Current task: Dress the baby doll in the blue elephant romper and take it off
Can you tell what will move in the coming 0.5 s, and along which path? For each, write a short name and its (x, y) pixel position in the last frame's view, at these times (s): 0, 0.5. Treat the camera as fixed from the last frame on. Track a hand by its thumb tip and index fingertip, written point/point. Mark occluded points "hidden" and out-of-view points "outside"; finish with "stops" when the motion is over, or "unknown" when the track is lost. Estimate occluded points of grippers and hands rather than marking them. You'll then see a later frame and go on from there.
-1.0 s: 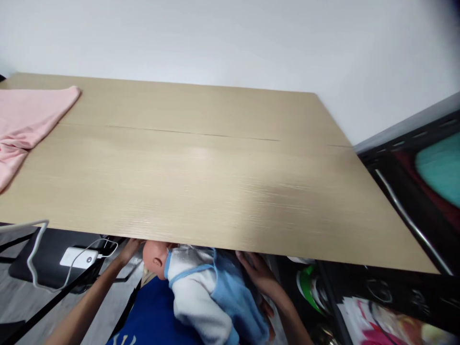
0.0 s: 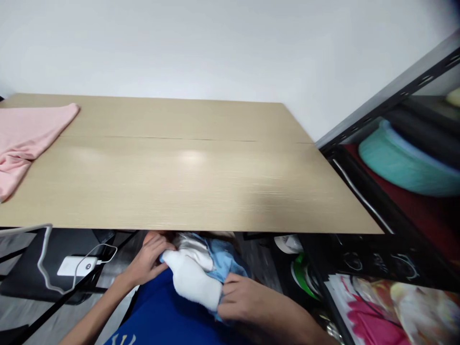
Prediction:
baby doll in white outfit: (193, 268) (196, 280)
blue elephant romper: (227, 264) (232, 274)
left hand: (172, 261)/(174, 253) (169, 281)/(171, 275)
right hand: (229, 318)/(224, 330) (238, 290)/(235, 293)

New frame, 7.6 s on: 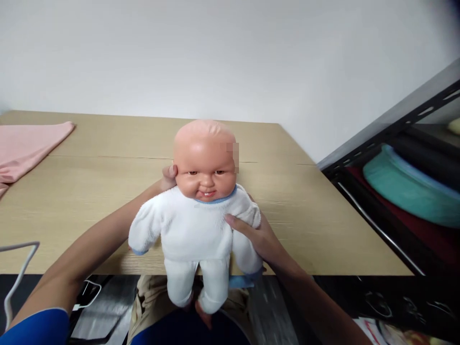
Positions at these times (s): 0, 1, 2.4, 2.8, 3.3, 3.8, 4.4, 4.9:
baby doll in white outfit: (201, 228) (195, 183) (196, 183) (196, 183) (195, 180) (196, 174) stops
blue elephant romper: (244, 281) (244, 281) (244, 281) (244, 281) (244, 281) (244, 281) (244, 281) (234, 282)
left hand: (175, 161)/(204, 165) (188, 129)/(201, 137) (193, 135)/(200, 140) (191, 136)/(195, 136) (191, 135)/(195, 137) (192, 151)/(194, 148) (213, 310)/(216, 305) (217, 277)/(213, 274)
right hand: (224, 213)/(225, 190) (217, 187)/(227, 171) (220, 190)/(226, 174) (219, 189)/(226, 173) (222, 188)/(229, 169) (248, 179)/(253, 160) (230, 303)/(227, 292) (246, 255)/(237, 256)

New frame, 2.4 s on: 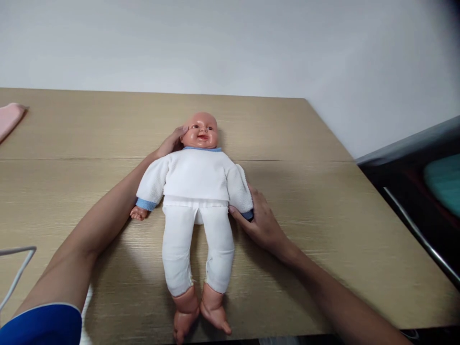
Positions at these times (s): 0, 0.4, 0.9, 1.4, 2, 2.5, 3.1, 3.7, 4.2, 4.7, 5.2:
blue elephant romper: outside outside outside outside outside (251, 334) outside hidden hidden hidden hidden
left hand: (190, 126)/(201, 131) (188, 127)/(194, 124) (187, 125)/(193, 125) (191, 172)/(195, 161) outside (224, 301)/(219, 295) outside outside outside outside/(219, 332) outside
right hand: (230, 207)/(238, 182) (230, 206)/(237, 180) (232, 201)/(241, 175) (283, 213)/(294, 179) (241, 336)/(236, 321) (257, 272)/(245, 268) (248, 275)/(247, 269) outside outside outside/(221, 308) outside/(207, 306)

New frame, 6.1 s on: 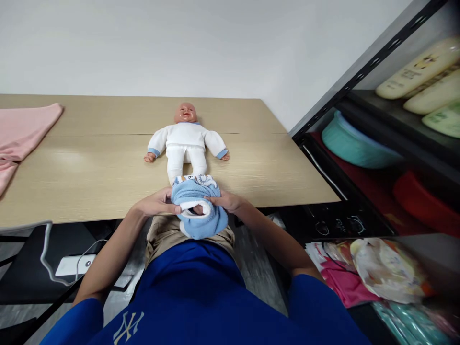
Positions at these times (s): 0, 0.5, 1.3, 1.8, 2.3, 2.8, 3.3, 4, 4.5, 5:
blue elephant romper: (198, 205) (193, 191) (192, 171) (190, 190) (189, 186) (187, 181) (187, 169) (197, 179) (196, 185) (199, 177)
left hand: (183, 212)/(189, 207) (189, 195)/(187, 185) (184, 168)/(182, 165) (175, 185)/(172, 183) (173, 185)/(173, 175) (176, 183)/(171, 172) (172, 173)/(175, 159) (194, 167)/(193, 157) (192, 180)/(190, 175) (196, 166)/(202, 169)
right hand: (201, 200)/(193, 200) (195, 189)/(197, 181) (196, 168)/(197, 166) (186, 186)/(187, 178) (188, 185)/(182, 169) (187, 182)/(187, 162) (188, 173)/(183, 161) (203, 169)/(198, 168) (206, 189)/(212, 187) (208, 171)/(198, 175)

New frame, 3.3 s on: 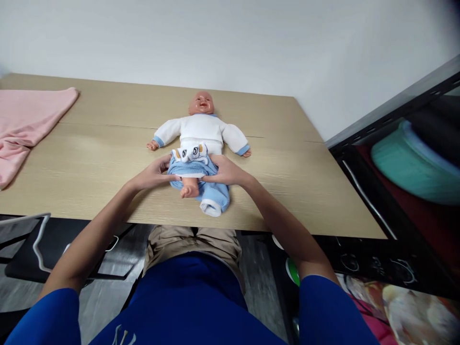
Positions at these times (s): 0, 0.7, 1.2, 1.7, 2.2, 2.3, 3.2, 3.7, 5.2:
blue elephant romper: (199, 175) (209, 189) (208, 197) (212, 188) (208, 183) (208, 183) (212, 187) (211, 194) (208, 181)
left hand: (181, 178)/(186, 162) (208, 176)/(207, 163) (203, 192)/(202, 184) (211, 176)/(216, 177) (204, 184)/(209, 182) (206, 182)/(213, 179) (218, 182)/(218, 175) (207, 189)/(210, 175) (206, 186)/(205, 170)
right hand: (199, 180)/(195, 164) (218, 179)/(211, 174) (219, 204)/(225, 201) (223, 182)/(210, 183) (224, 195)/(211, 187) (225, 198)/(213, 189) (223, 187)/(221, 174) (223, 197)/(225, 184) (228, 179)/(230, 178)

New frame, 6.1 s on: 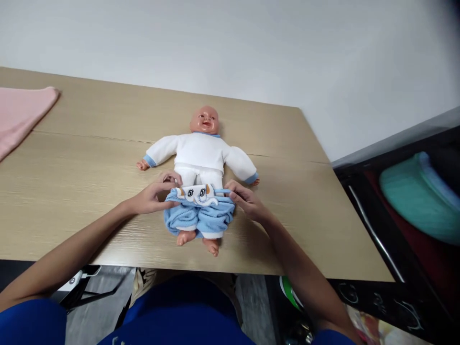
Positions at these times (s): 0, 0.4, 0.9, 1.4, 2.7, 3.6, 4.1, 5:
blue elephant romper: (198, 211) (196, 207) (195, 194) (199, 193) (194, 186) (196, 193) (197, 191) (191, 195)
left hand: (181, 204)/(180, 198) (177, 182)/(171, 186) (182, 166)/(176, 170) (175, 165)/(170, 171) (180, 156)/(174, 160) (170, 164)/(174, 164) (170, 156)/(170, 160) (163, 168)/(160, 164)
right hand: (228, 193)/(229, 200) (221, 205)/(224, 208) (221, 168)/(222, 173) (229, 169)/(227, 175) (213, 161)/(217, 161) (228, 169)/(228, 173) (228, 164)/(230, 164) (170, 148)/(156, 139)

